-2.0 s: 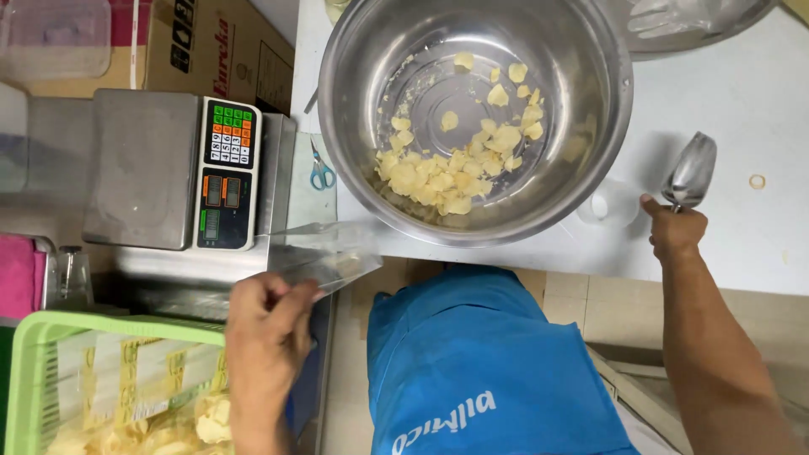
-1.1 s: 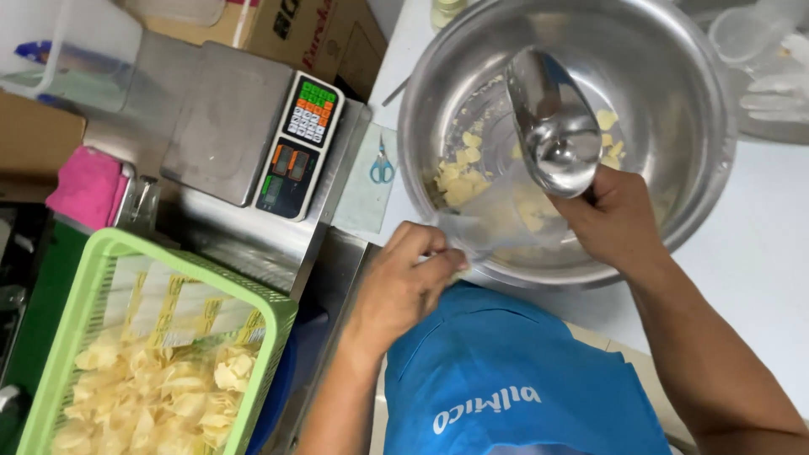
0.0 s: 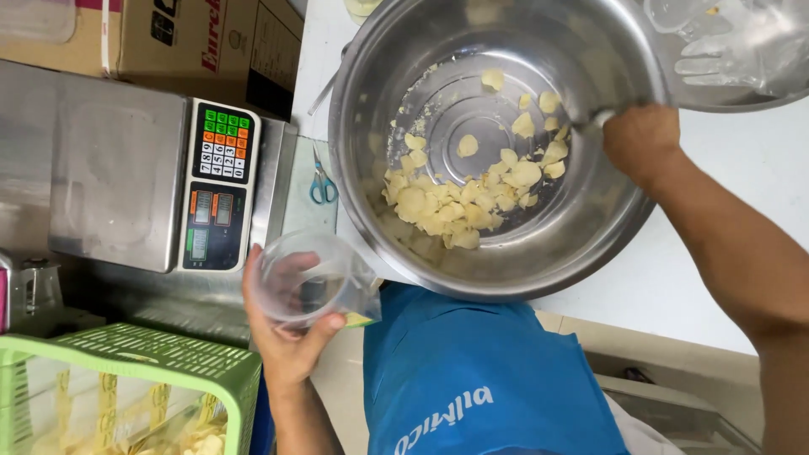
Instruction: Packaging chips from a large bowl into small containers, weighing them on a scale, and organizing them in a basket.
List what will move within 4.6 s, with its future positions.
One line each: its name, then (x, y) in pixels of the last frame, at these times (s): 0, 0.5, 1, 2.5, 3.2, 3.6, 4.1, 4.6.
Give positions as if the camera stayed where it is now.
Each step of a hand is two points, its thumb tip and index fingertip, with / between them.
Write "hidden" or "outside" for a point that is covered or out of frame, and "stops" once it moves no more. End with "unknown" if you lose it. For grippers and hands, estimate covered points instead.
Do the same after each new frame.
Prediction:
metal scoop: (584, 114) (592, 117) (519, 126) (463, 238) (501, 172) (462, 184) (565, 208) (568, 130)
clear plastic bag: (351, 291) (336, 284) (317, 300) (362, 294) (382, 247) (390, 235) (338, 259) (311, 278)
clear plastic funnel cup: (307, 281) (257, 284) (241, 313) (340, 252) (407, 224) (413, 210) (341, 227) (280, 258)
left hand: (340, 315)/(258, 248) (309, 316)/(211, 256) (294, 340)/(185, 293) (383, 282)/(278, 231) (426, 251)/(351, 213) (430, 242)/(352, 198) (377, 256)/(267, 227) (328, 268)/(203, 264)
right hand: (625, 135)/(621, 149) (612, 159)/(611, 139) (548, 153)/(541, 145) (500, 242)/(493, 246) (568, 156)/(541, 149) (574, 169)/(525, 160) (596, 193)/(612, 197) (588, 167)/(595, 157)

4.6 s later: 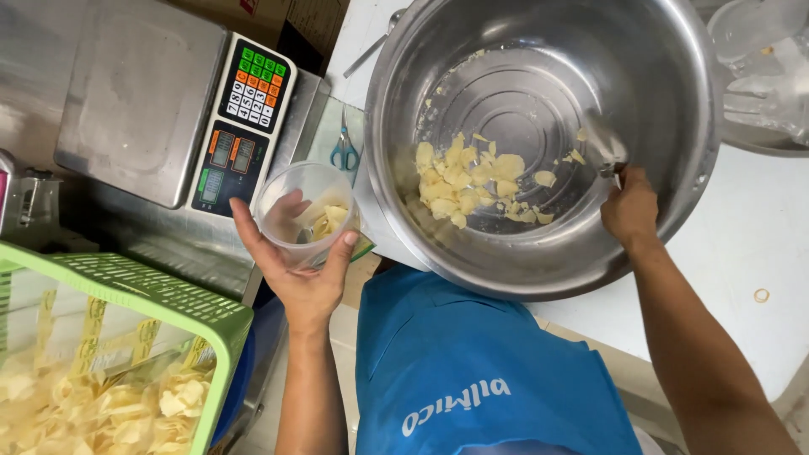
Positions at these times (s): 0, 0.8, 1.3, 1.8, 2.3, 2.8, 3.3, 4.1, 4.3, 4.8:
metal scoop: (603, 143) (437, 195) (446, 192) (548, 159) (521, 157) (599, 205) (511, 162) (466, 194) (496, 138) (433, 186)
clear plastic bag: (339, 238) (341, 246) (349, 235) (405, 216) (413, 222) (363, 247) (363, 249) (359, 239) stops
clear plastic funnel cup: (307, 212) (319, 221) (346, 207) (431, 195) (430, 202) (367, 220) (364, 225) (358, 218) (360, 219) (365, 214)
left hand: (357, 231)/(234, 201) (365, 239)/(244, 212) (383, 233)/(273, 191) (447, 230)/(369, 167) (449, 235)/(366, 176) (396, 249)/(299, 195) (403, 247)/(297, 196) (393, 243)/(313, 189) (394, 244)/(314, 189) (394, 242)/(321, 187)
right hand: (616, 184)/(623, 175) (467, 224)/(462, 215) (482, 217)/(473, 210) (642, 143)/(609, 140) (650, 164)/(592, 113) (636, 225)/(636, 227) (544, 191)/(537, 178) (497, 219)/(491, 214) (517, 170)/(520, 161) (454, 218)/(450, 216)

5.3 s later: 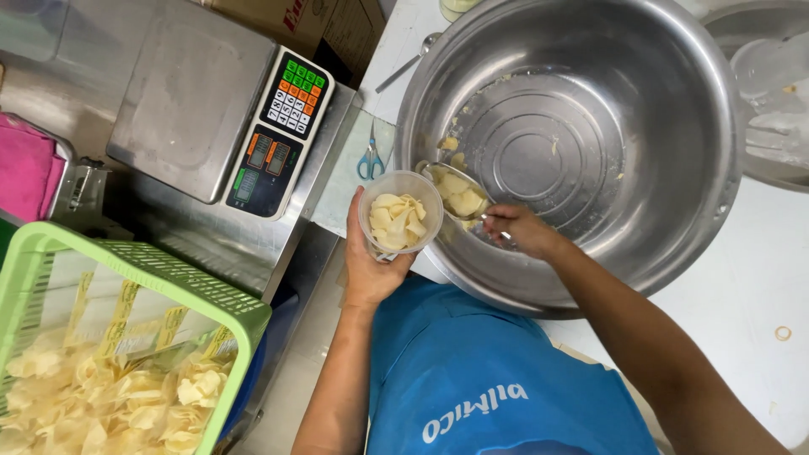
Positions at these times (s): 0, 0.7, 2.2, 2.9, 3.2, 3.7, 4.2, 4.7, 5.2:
metal scoop: (458, 193) (434, 194) (413, 137) (514, 121) (511, 129) (483, 227) (484, 244) (572, 169) (566, 109)
clear plastic bag: (392, 240) (399, 238) (408, 240) (387, 239) (373, 245) (365, 249) (369, 255) (390, 242) (400, 244)
clear plastic funnel cup: (399, 214) (412, 218) (432, 228) (402, 202) (377, 205) (359, 207) (371, 209) (428, 205) (431, 206)
left hand: (424, 246)/(359, 188) (423, 248)/(371, 192) (431, 257)/(385, 193) (425, 247)/(381, 199) (412, 242)/(370, 209) (406, 242)/(372, 214) (413, 247)/(371, 212) (416, 252)/(366, 200) (429, 255)/(379, 201)
right hand: (487, 220)/(483, 218) (544, 209)/(492, 191) (454, 197)/(479, 218) (548, 150)/(549, 149) (535, 155)/(536, 150) (519, 236)/(514, 235) (519, 260)/(515, 268) (673, 172)/(651, 151) (671, 115)/(656, 93)

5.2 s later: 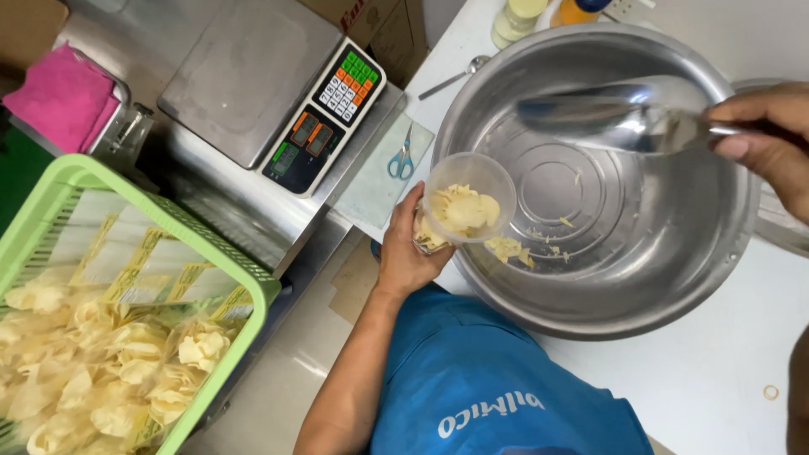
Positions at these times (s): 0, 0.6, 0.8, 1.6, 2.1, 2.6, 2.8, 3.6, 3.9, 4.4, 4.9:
metal scoop: (619, 123) (538, 250) (505, 265) (487, 231) (528, 221) (515, 182) (592, 98) (649, 72) (656, 128) (650, 160) (677, 215)
clear plastic bag: (432, 230) (404, 225) (411, 227) (388, 238) (403, 235) (441, 223) (446, 225) (455, 203) (453, 195) (425, 125) (226, 10)
clear plastic funnel cup: (469, 198) (398, 184) (410, 184) (393, 194) (424, 196) (467, 194) (487, 202) (539, 187) (544, 175) (549, 193) (578, 221)
left hand: (458, 246)/(420, 185) (436, 227)/(413, 196) (446, 224)/(422, 190) (430, 233)/(394, 198) (440, 233)/(399, 190) (465, 238)/(428, 174) (470, 243)/(439, 177) (464, 238)/(431, 175) (462, 230)/(431, 169) (432, 165)/(400, 111) (260, 57)/(205, 32)
right hand: (720, 139)/(707, 118) (569, 268)/(567, 260) (537, 278)/(529, 276) (514, 256)/(512, 253) (573, 245)/(559, 242) (645, 223)/(574, 192) (642, 158)/(681, 149) (596, 156)/(597, 183) (589, 178)/(587, 197) (586, 198)/(579, 217) (602, 235)/(601, 252)

